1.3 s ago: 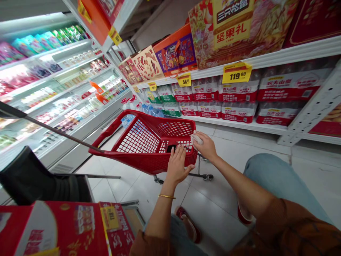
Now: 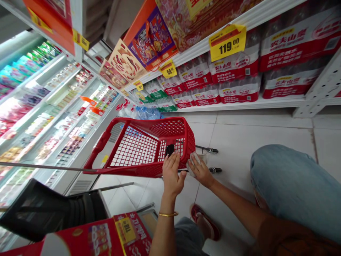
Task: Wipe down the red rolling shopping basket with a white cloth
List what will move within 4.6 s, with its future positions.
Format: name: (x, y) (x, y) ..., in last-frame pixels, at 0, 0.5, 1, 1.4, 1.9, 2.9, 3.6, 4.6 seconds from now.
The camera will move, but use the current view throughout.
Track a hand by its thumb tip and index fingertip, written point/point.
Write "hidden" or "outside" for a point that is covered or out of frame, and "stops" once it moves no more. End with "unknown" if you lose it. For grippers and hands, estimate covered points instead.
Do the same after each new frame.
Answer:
red shopping cart: (148, 146) (152, 145) (160, 137) (162, 133) (164, 130) (166, 129) (168, 128) (164, 127)
white cloth: (196, 163) (195, 163) (191, 158) (190, 157) (191, 157) (191, 154) (192, 156) (190, 153)
left hand: (185, 172)/(181, 153) (195, 173)/(186, 152) (195, 168)/(185, 148) (190, 163)/(181, 146) (189, 162)/(181, 146) (189, 160)/(183, 146) (189, 159)/(182, 145) (190, 157)/(182, 143)
right hand: (192, 169)/(187, 162) (189, 173)/(190, 160) (183, 167)/(178, 161) (183, 166)/(178, 161) (185, 165)/(181, 161) (183, 164)/(179, 158) (186, 162)/(183, 155) (182, 161)/(179, 153)

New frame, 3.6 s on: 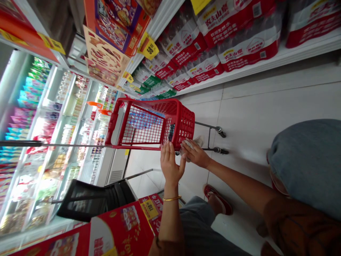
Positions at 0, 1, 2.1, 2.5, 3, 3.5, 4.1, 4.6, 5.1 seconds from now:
red shopping cart: (153, 126) (149, 126) (146, 125) (147, 123) stops
white cloth: (190, 147) (188, 145) (178, 147) (179, 143) (183, 145) (184, 146) (176, 143) (183, 144) (185, 146)
left hand: (183, 154)/(172, 141) (184, 152)/(173, 138) (181, 153)/(171, 140) (180, 153)/(173, 141) (178, 153)/(170, 140) (177, 155)/(168, 142) (175, 156)/(169, 144) (174, 156)/(167, 144) (172, 157)/(165, 147)
right hand: (186, 154)/(180, 148) (181, 154)/(176, 146) (179, 158)/(173, 148) (176, 154)/(170, 148) (182, 153)/(174, 148) (186, 151)/(178, 147) (175, 153)/(167, 146) (184, 149)/(175, 145) (186, 150)/(177, 148)

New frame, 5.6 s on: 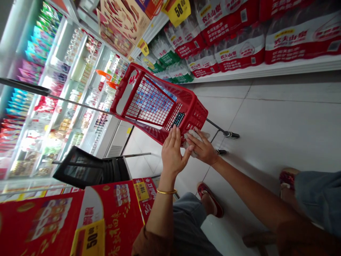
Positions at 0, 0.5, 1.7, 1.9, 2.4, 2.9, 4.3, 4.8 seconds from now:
red shopping cart: (161, 106) (164, 105) (163, 106) (164, 106) (163, 107) (160, 109) (156, 114) (156, 115)
white cloth: (194, 142) (188, 134) (196, 129) (194, 129) (191, 131) (191, 142) (189, 141) (193, 144)
left hand: (191, 145)/(180, 127) (190, 147)/(179, 128) (179, 161)/(177, 130) (183, 161)/(179, 130) (181, 160)/(178, 130) (177, 156)/(174, 132) (172, 158)/(172, 136) (175, 158)/(173, 136)
right hand: (190, 149)/(184, 140) (184, 145)/(179, 133) (194, 134)/(203, 118) (190, 138)/(199, 121) (185, 139)/(188, 126) (191, 147)/(184, 143) (188, 146)/(183, 142) (194, 148)/(188, 144)

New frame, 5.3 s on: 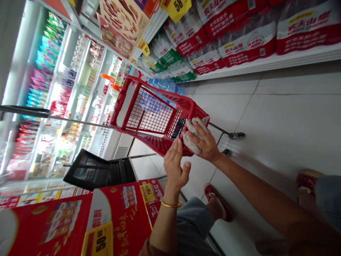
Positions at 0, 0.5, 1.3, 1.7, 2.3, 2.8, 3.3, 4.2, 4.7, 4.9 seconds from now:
red shopping cart: (159, 117) (159, 116) (153, 127) (155, 126) (153, 126) (149, 129) (150, 128) (154, 127) stops
white cloth: (194, 135) (198, 140) (195, 158) (195, 146) (194, 147) (200, 147) (193, 138) (204, 145) (192, 138) (195, 140)
left hand: (189, 163)/(181, 139) (185, 162)/(180, 139) (184, 166)/(174, 144) (192, 163)/(182, 134) (191, 164)/(181, 135) (195, 160)/(180, 133) (196, 160)/(183, 132) (191, 159)/(180, 132) stops
right hand: (189, 143)/(188, 135) (195, 146)/(194, 139) (192, 163)/(189, 158) (188, 157)/(190, 147) (191, 153)/(189, 144) (196, 152)/(195, 142) (185, 149)/(187, 133) (199, 150)/(199, 140) (186, 148)/(188, 130) (189, 150)/(192, 130)

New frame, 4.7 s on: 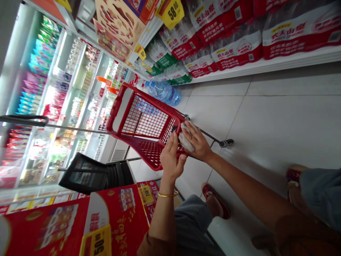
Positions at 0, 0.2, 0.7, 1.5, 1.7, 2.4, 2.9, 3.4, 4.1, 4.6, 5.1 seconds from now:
red shopping cart: (150, 127) (150, 127) (148, 129) (144, 136) (144, 135) (148, 133) (147, 134) (146, 135) (146, 135) (146, 141) (146, 141)
white cloth: (187, 137) (190, 140) (194, 145) (191, 153) (183, 143) (195, 145) (201, 144) (191, 142) (200, 145) (205, 156) (207, 174)
left hand: (186, 156)/(177, 132) (185, 156)/(176, 132) (184, 162)/(176, 137) (186, 161)/(172, 137) (187, 163)/(176, 137) (193, 165)/(176, 136) unknown
right hand: (182, 147)/(183, 129) (185, 149)/(187, 130) (191, 152)/(191, 136) (187, 160)/(188, 142) (182, 157)/(180, 133) (193, 153)/(190, 135) (200, 151)/(195, 135) (187, 152)/(182, 130) (199, 151)/(194, 135) (204, 160)/(201, 144) (206, 176)/(202, 162)

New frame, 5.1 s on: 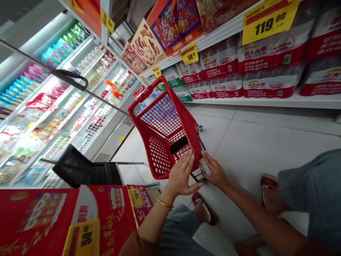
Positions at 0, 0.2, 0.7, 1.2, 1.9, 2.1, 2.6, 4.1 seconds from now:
red shopping cart: (167, 131) (169, 127) (178, 122) (181, 117) (185, 114) (185, 113) (186, 111) (181, 120)
white cloth: (205, 166) (204, 168) (197, 172) (189, 174) (184, 163) (184, 160) (189, 155) (189, 153)
left hand: (202, 185)/(194, 155) (199, 190)/(193, 160) (186, 188)/(184, 163) (180, 189)/(175, 163) (175, 171)/(180, 148) (179, 176)/(181, 151) (186, 181)/(183, 150) (182, 177)/(181, 150)
right hand: (203, 169)/(203, 154) (202, 173)/(202, 158) (196, 175)/(192, 163) (189, 176)/(183, 165) (182, 171)/(176, 167) (181, 169)/(175, 165) (189, 162)/(181, 157) (183, 162)/(185, 145)

